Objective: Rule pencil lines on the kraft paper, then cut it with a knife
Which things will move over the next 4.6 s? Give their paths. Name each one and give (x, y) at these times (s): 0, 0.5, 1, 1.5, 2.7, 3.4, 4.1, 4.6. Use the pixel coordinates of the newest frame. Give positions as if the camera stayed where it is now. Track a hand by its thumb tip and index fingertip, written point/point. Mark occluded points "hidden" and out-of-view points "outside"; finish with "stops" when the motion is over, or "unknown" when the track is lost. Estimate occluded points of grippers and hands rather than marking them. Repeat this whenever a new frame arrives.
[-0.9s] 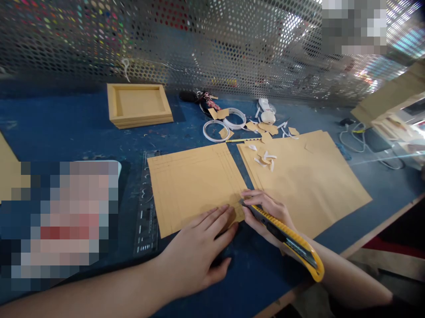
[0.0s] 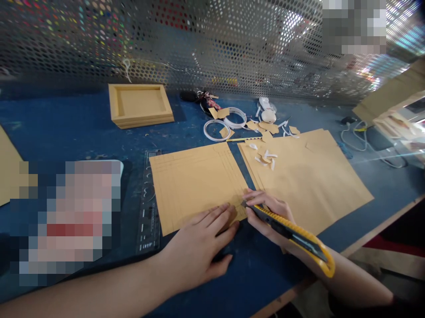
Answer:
yellow utility knife: (290, 231) (291, 188) (283, 194) (283, 194) (284, 194) (283, 189) stops
right hand: (250, 211)/(249, 208) (273, 186)/(261, 185) (259, 195)/(261, 195) (258, 197)/(261, 196) (259, 195)/(263, 196) (257, 187)/(256, 193) (256, 187)/(258, 195) (258, 186)/(260, 194)

